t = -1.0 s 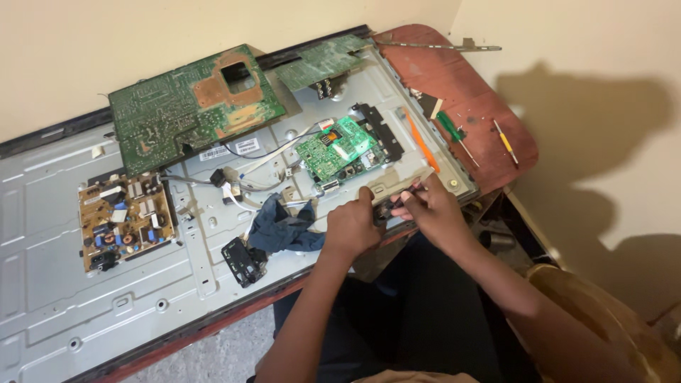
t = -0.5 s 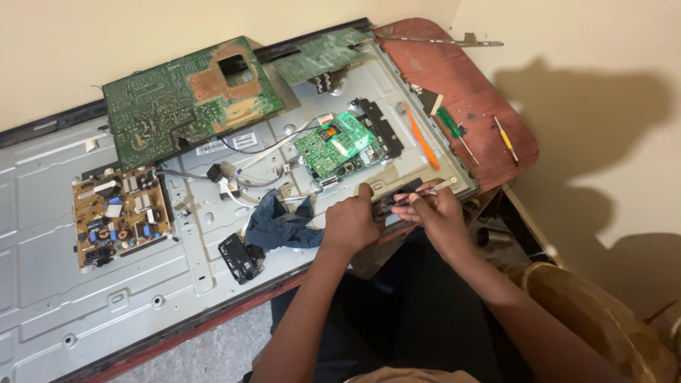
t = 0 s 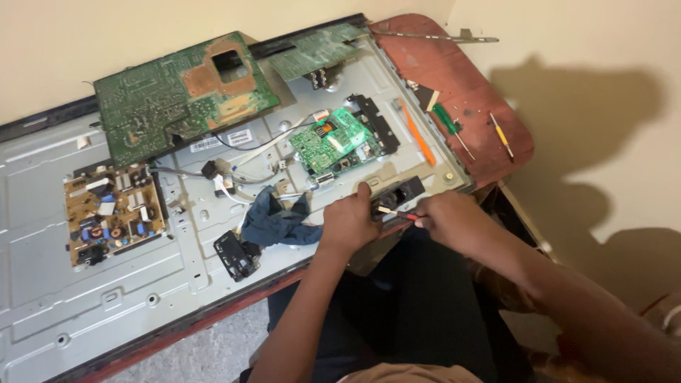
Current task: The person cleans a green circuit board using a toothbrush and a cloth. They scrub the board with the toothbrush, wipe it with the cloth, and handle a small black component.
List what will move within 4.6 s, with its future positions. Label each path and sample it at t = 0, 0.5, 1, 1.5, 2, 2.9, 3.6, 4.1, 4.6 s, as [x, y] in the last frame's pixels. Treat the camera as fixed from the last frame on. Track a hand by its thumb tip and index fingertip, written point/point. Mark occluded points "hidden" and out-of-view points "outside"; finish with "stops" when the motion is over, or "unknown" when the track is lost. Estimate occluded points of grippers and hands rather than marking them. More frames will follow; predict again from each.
red-handled screwdriver: [404, 215] [404, 224] [390, 222] [397, 231] [399, 210] [385, 208] [385, 212] [382, 217] [396, 213]
left hand: [378, 220]/[363, 198] [390, 225]/[365, 207] [391, 227]/[367, 212] [384, 224]/[366, 213] [378, 220]/[365, 212] [376, 223]/[365, 213] [377, 221]/[362, 213] [381, 221]/[364, 214] [389, 221]/[363, 215]
right hand: [419, 225]/[423, 220] [408, 237]/[407, 235] [399, 234]/[401, 230] [399, 227]/[405, 229] [402, 210]/[407, 220] [387, 210]/[402, 218] [387, 215]/[400, 222] [387, 215]/[396, 223] [394, 215]/[388, 222]

